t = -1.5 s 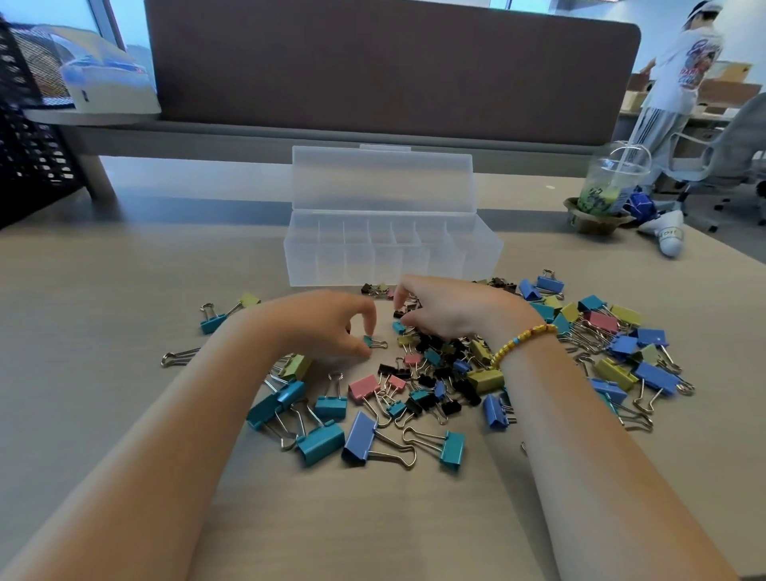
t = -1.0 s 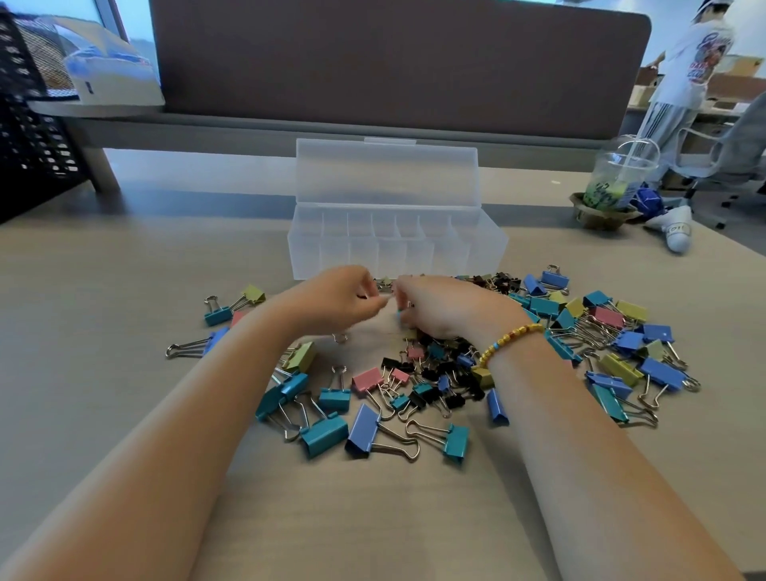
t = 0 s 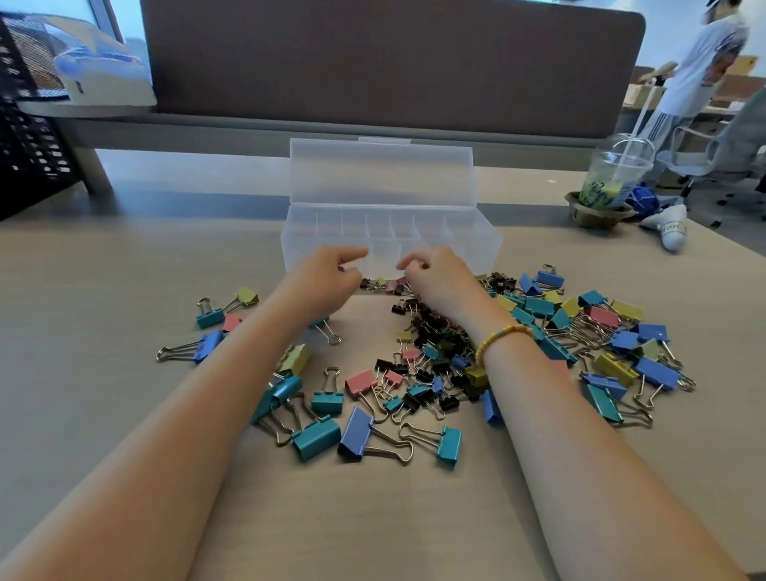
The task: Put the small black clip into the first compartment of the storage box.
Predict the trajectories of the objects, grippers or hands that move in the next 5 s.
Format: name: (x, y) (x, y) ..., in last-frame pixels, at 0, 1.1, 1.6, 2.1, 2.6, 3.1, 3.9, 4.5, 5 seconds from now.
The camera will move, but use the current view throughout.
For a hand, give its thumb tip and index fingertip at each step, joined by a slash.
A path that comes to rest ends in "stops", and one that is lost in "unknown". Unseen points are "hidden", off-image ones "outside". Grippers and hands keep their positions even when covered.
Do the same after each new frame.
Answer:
handful of small binder clips: hidden hidden hidden hidden hidden (338, 258) (296, 209) (260, 171) (277, 167)
handful of small binder clips: hidden hidden hidden hidden hidden (436, 273) (392, 229) (305, 238) (300, 253)
left hand: (356, 266)/(371, 250) (338, 304)/(362, 290) (353, 300)/(345, 288) (345, 304)/(337, 290) (366, 284)/(353, 282) (343, 232)/(347, 237) (306, 181)/(320, 179) (257, 161)/(258, 158) (274, 159)/(282, 158)
right hand: (411, 263)/(395, 268) (400, 287)/(385, 285) (395, 292)/(381, 282) (395, 301)/(396, 298) (384, 298)/(396, 311) (417, 256)/(404, 244) (375, 211)/(376, 201) (300, 193)/(288, 195) (326, 175)/(315, 175)

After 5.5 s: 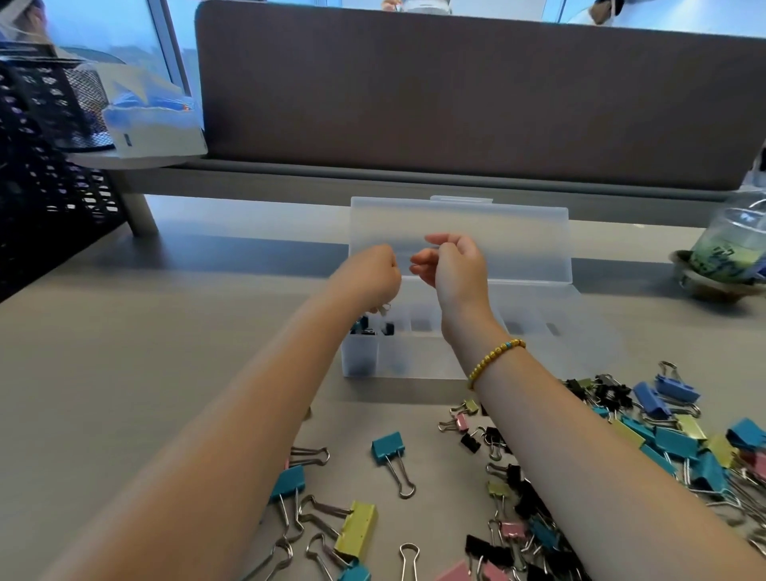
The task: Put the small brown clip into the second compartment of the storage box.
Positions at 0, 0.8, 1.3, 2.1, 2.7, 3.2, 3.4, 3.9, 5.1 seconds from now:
pile of small binder clips: (517, 503) (517, 503) (517, 503) (524, 500) (525, 512) (526, 519) (528, 505) (533, 518) (519, 542)
left hand: (388, 265)/(390, 272) (397, 269)/(404, 267) (535, 438)/(518, 388) (506, 565)/(498, 416) outside/(476, 444) (452, 480)/(430, 405) (472, 510)/(472, 427) (464, 477)/(449, 433) (419, 448)/(433, 411)
right hand: (445, 252)/(427, 238) (447, 255)/(419, 255) (521, 400)/(519, 391) (493, 540)/(497, 390) outside/(501, 423) outside/(481, 438) (500, 540)/(499, 396) (481, 533)/(481, 389) (457, 485)/(454, 398)

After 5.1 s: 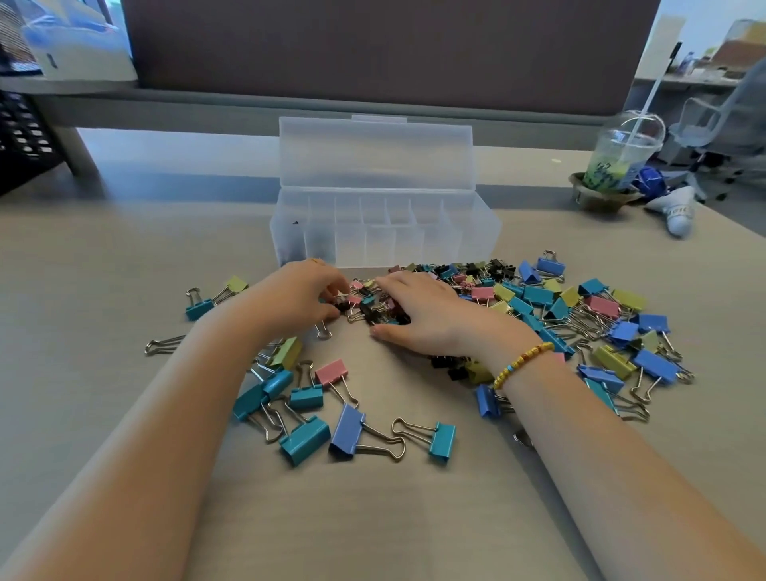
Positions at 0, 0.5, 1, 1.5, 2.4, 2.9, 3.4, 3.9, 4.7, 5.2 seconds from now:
handful of small mixed binder clips: hidden hidden hidden hidden hidden hidden (430, 267) hidden hidden (480, 226)
pile of small binder clips: (378, 305) (359, 295) (357, 288) (423, 331) stops
left hand: (340, 309)/(353, 286) (346, 301)/(346, 286) (345, 292)/(344, 285) (347, 282)/(350, 276) (343, 292)/(341, 277) (363, 276)/(356, 281) (346, 242)/(366, 260) (358, 290)/(354, 279) (336, 233)/(330, 247) (380, 282)/(374, 277)
right hand: (367, 327)/(370, 274) (353, 309)/(362, 275) (378, 293)/(383, 276) (396, 282)/(386, 276) (363, 289)/(355, 275) (390, 244)/(389, 253) (420, 237)/(417, 254) (363, 299)/(378, 270) (389, 277)/(394, 282) (469, 211)/(469, 212)

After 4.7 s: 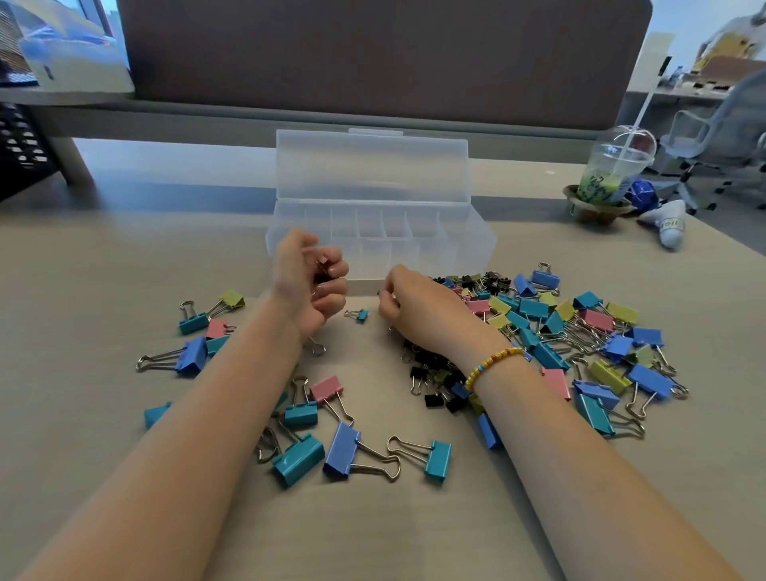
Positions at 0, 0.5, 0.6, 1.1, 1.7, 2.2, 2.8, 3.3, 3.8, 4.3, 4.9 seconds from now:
handful of small mixed binder clips: (322, 273) hidden hidden hidden hidden hidden hidden hidden (343, 264) (338, 274) (332, 285)
handful of small mixed binder clips: hidden (476, 241) (472, 253) (465, 279) hidden hidden hidden hidden (454, 274) hidden hidden
pile of small binder clips: (433, 362) (433, 362) (433, 362) (433, 362) (433, 362) (432, 319) (416, 317) (437, 348) stops
left hand: (332, 246)/(326, 261) (375, 296)/(369, 290) (383, 320)/(363, 301) (362, 280)/(361, 296) (410, 290)/(406, 283) (384, 322)/(377, 280) (390, 315)/(371, 295) (370, 296)/(364, 287) (348, 243)/(358, 253) (347, 262)/(361, 250) (336, 237)/(375, 265)
right hand: (385, 290)/(389, 295) (464, 226)/(464, 228) (475, 220)/(458, 230) (440, 259)/(431, 245) (428, 318)/(442, 318) (393, 315)/(404, 280) (395, 317)/(410, 292) (419, 304)/(414, 291) (441, 261)/(446, 263) (428, 266)/(410, 253) (412, 257)/(399, 258)

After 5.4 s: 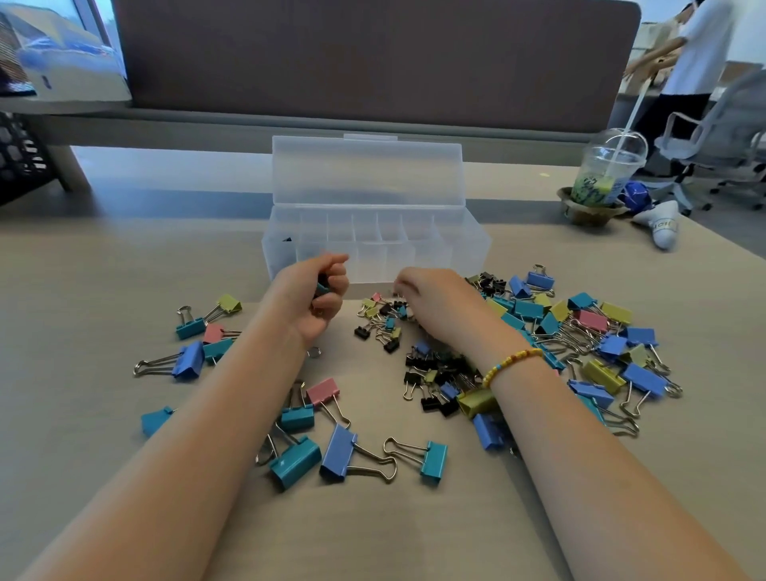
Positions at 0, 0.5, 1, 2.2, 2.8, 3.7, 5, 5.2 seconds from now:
handful of small mixed binder clips: (322, 286) hidden hidden (366, 281) (338, 286) hidden hidden hidden
handful of small mixed binder clips: hidden hidden hidden (416, 273) (435, 274) hidden (439, 310) (440, 330)
left hand: (334, 262)/(343, 258) (386, 335)/(375, 279) (373, 317)/(358, 300) (365, 272)/(367, 286) (347, 255)/(345, 274) (378, 313)/(360, 303) (389, 325)/(406, 304) (389, 331)/(398, 316)
right hand: (401, 282)/(395, 288) (373, 334)/(388, 292) (381, 316)/(394, 297) (410, 265)/(416, 286) (430, 232)/(429, 263) (408, 325)/(404, 308) (428, 322)/(409, 312) (420, 349)/(409, 339)

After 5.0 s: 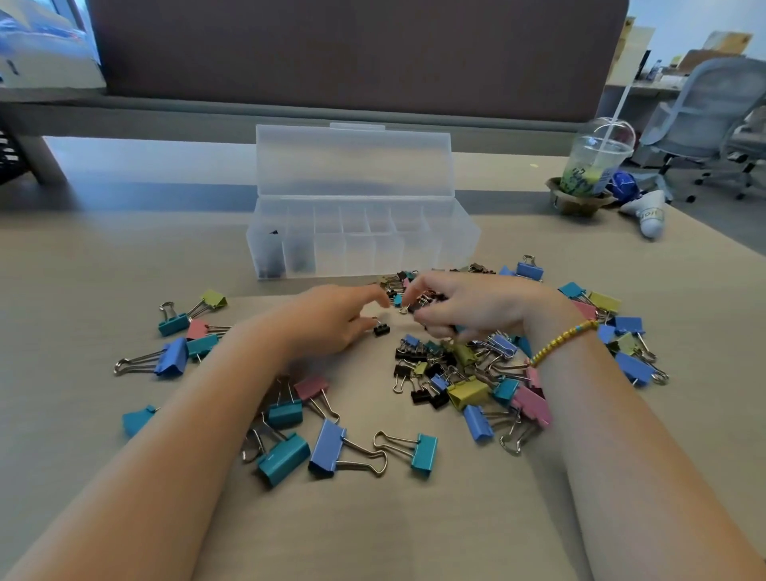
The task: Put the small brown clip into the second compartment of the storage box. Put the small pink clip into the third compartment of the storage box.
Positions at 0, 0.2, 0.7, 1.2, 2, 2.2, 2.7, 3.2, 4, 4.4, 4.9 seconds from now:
handful of small mixed binder clips: hidden hidden hidden hidden (344, 280) (309, 246) (221, 174) (264, 188) (302, 241) stops
handful of small mixed binder clips: (429, 302) (429, 322) (438, 299) (448, 273) (444, 274) (411, 251) (282, 190) (274, 235) stops
left hand: (378, 318)/(395, 297) (379, 324)/(388, 308) (371, 318)/(360, 318) (382, 324)/(362, 307) (350, 246)/(358, 262) (312, 216)/(310, 219) (213, 152)/(209, 151) (244, 165)/(250, 159) (286, 184)/(291, 191) (307, 162)/(308, 184) (385, 299)/(404, 283)
right hand: (417, 314)/(398, 304) (410, 341)/(398, 331) (397, 329)/(406, 317) (424, 251)/(437, 274) (425, 249)/(436, 252) (397, 233)/(405, 229) (291, 166)/(276, 165) (310, 172)/(298, 165) (336, 180)/(319, 172) (373, 155)/(351, 157) (449, 265)/(427, 265)

